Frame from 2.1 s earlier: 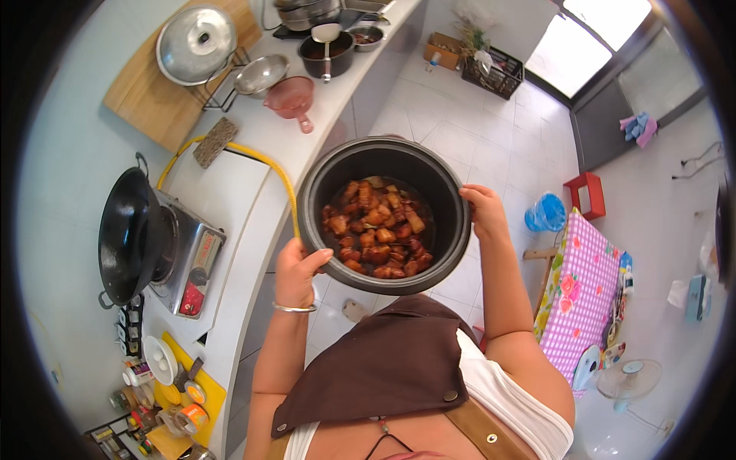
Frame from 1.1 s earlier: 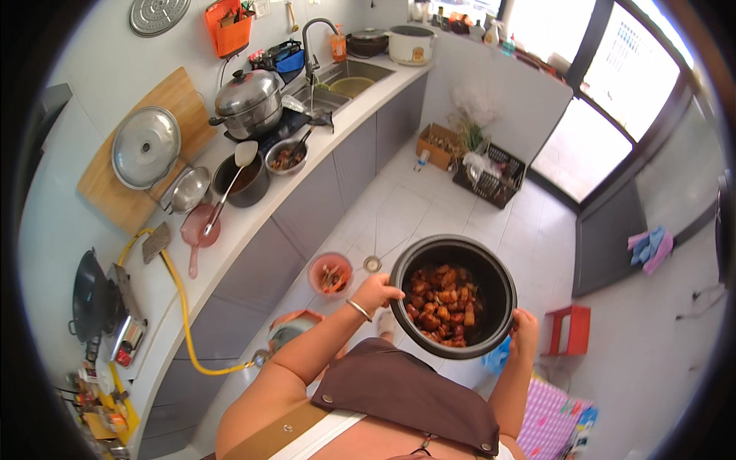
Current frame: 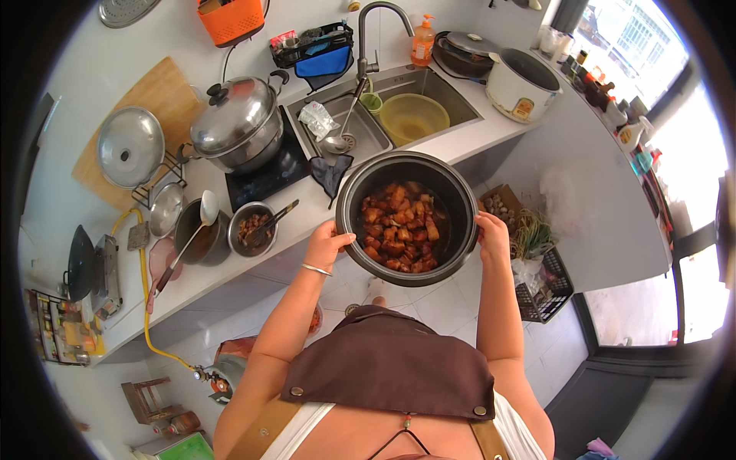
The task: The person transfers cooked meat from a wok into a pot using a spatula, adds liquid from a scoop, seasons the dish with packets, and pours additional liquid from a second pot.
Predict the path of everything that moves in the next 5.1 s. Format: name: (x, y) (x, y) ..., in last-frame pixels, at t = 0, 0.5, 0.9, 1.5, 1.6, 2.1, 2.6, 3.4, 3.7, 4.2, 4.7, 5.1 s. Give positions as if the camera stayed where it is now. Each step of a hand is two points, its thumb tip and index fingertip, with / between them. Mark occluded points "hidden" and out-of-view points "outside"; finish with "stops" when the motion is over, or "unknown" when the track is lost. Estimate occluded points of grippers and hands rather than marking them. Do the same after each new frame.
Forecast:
large gray rice cooker inner pot: (406, 219) (397, 150) stops
left hand: (354, 235)/(349, 232) (359, 181)/(353, 182) (357, 188)/(353, 196) (368, 332)/(371, 340) (368, 372)/(372, 381) (311, 456)/(324, 458) outside outside (167, 436)/(166, 433) (171, 439)/(175, 441) (130, 407)/(132, 406) (142, 415)/(145, 416)
right hand: (476, 216)/(476, 210) (450, 141)/(449, 140) (454, 126)/(445, 135) (398, 238)/(398, 245) (362, 272)/(364, 279) (341, 290)/(346, 289) (238, 422)/(246, 414) (163, 403)/(164, 395) (145, 378)/(147, 371) (90, 357)/(91, 353) (58, 323)/(55, 316) (50, 304)/(45, 298)

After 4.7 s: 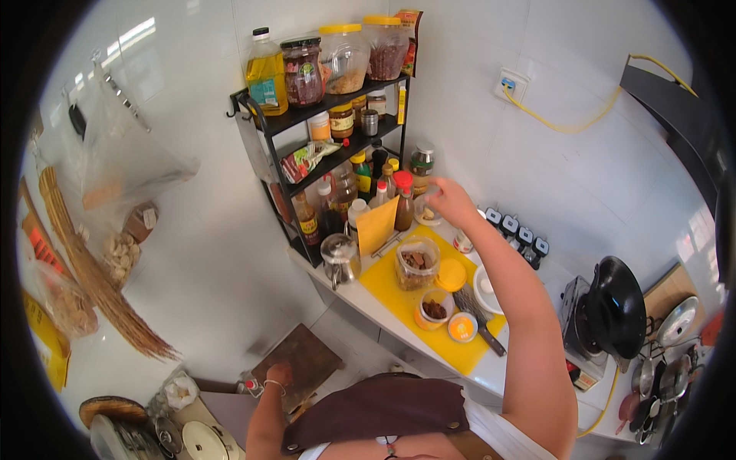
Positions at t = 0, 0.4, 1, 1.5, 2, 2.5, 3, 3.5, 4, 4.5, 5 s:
yellow and red seasoning box: (403, 105) (402, 99) (413, 154) (462, 364) outside hidden hidden hidden hidden hidden hidden
left hand: (289, 372)/(290, 371) (302, 403)/(300, 405) (341, 350)/(332, 338) (469, 383)/(472, 343) outside outside unknown
right hand: (428, 199)/(430, 181) (392, 128)/(396, 108) (418, 194)/(412, 168) (452, 400)/(456, 379) outside unknown

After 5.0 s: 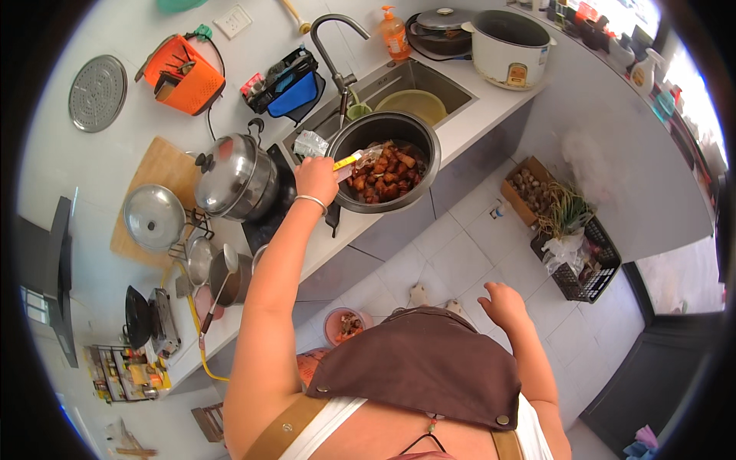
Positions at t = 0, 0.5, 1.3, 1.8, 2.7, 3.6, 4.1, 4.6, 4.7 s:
yellow and red seasoning box: (351, 161) (353, 147) (361, 173) (350, 164) (345, 156) (349, 159) (340, 186) (330, 218) (319, 244)
left hand: (335, 174)/(330, 169) (340, 160)/(337, 157) (351, 187)/(347, 182) (339, 179)/(335, 176) (327, 162)/(329, 162) (336, 171)/(334, 168) (337, 200)/(330, 198) (326, 223)/(322, 217) (317, 250)/(312, 239)
right hand: (480, 301)/(490, 296) (466, 265)/(471, 257) (476, 224)/(478, 217) (464, 195)/(462, 191) (377, 148)/(376, 149) (382, 142)/(380, 143) (395, 118)/(389, 116) (409, 147)/(402, 146) (404, 166)/(397, 166)

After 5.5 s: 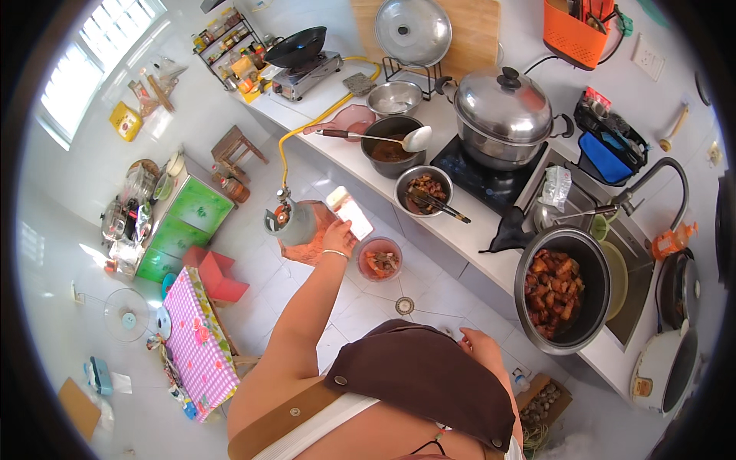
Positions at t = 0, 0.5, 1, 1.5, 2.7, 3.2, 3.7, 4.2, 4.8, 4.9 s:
yellow and red seasoning box: (351, 215) (281, 153) (323, 111) (327, 106) stops
metal spatula with dark handle: (375, 137) (375, 137) (375, 137) (375, 137) (522, 198) (530, 231) (540, 233) stops
left hand: (347, 221)/(345, 219) (283, 155)/(279, 155) (321, 113)/(321, 114) (339, 109)/(337, 106) (468, 207)/(468, 205) (511, 237)/(509, 240) (426, 247)/(428, 249) (363, 150)/(365, 156) (367, 141)/(369, 142) (363, 135)/(361, 135)
right hand: (461, 343)/(463, 330) (457, 323)/(461, 313) (414, 295)/(420, 296) (406, 270)/(405, 276) (436, 289)/(441, 288) (483, 324)/(487, 319) (483, 296)/(478, 291) (437, 263)/(434, 260) (440, 283)/(440, 280) (442, 288)/(443, 285)

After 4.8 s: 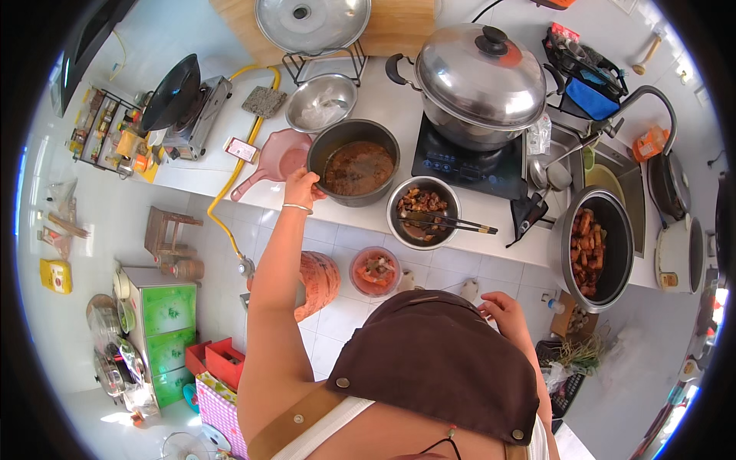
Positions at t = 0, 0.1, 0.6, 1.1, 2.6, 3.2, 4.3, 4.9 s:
small dark sauce pot: (354, 162) (348, 160) (423, 156) (613, 216) (620, 231) (621, 235) (627, 241) (628, 236)
left hand: (316, 175)/(318, 175) (309, 172)/(308, 174) (336, 136)/(319, 137) (587, 160)/(584, 155) (632, 199)/(633, 192) (637, 207)/(636, 205) (640, 211)/(640, 210) (637, 199)/(639, 195)
right hand: (486, 303)/(482, 298) (490, 306)/(486, 301) (504, 305)/(498, 299) (571, 308)/(564, 300) (575, 298)/(570, 297) stops

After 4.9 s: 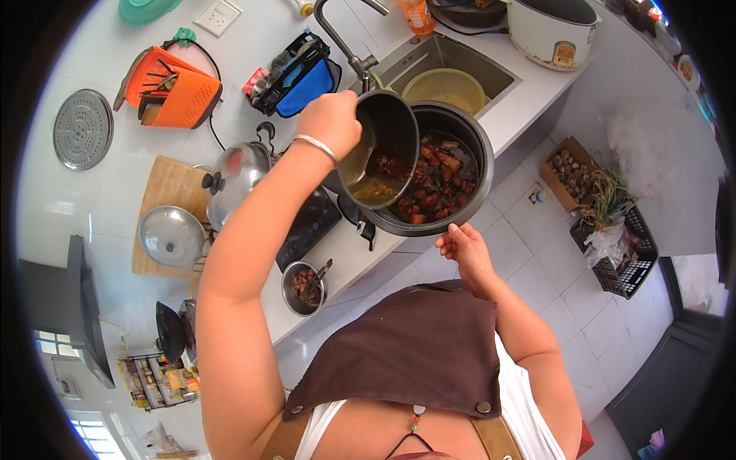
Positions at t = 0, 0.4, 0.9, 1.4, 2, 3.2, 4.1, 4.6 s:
large gray rice cooker inner pot: (430, 169) (430, 169) (430, 169) (430, 169) (430, 169) (422, 172) outside outside
small dark sauce pot: (375, 149) (359, 163) (362, 176) (291, 244) (264, 309) (258, 300) stops
left hand: (347, 117)/(344, 112) (303, 161)/(295, 163) (311, 204)/(306, 207) (259, 289)/(257, 283) (261, 335)/(262, 338) (371, 206)/(372, 202) outside outside
right hand: (452, 224)/(444, 230) (454, 225)/(447, 229) (462, 222)/(457, 229) (471, 216)/(469, 225) (471, 216)/(469, 223) (485, 135)/(483, 135) outside outside

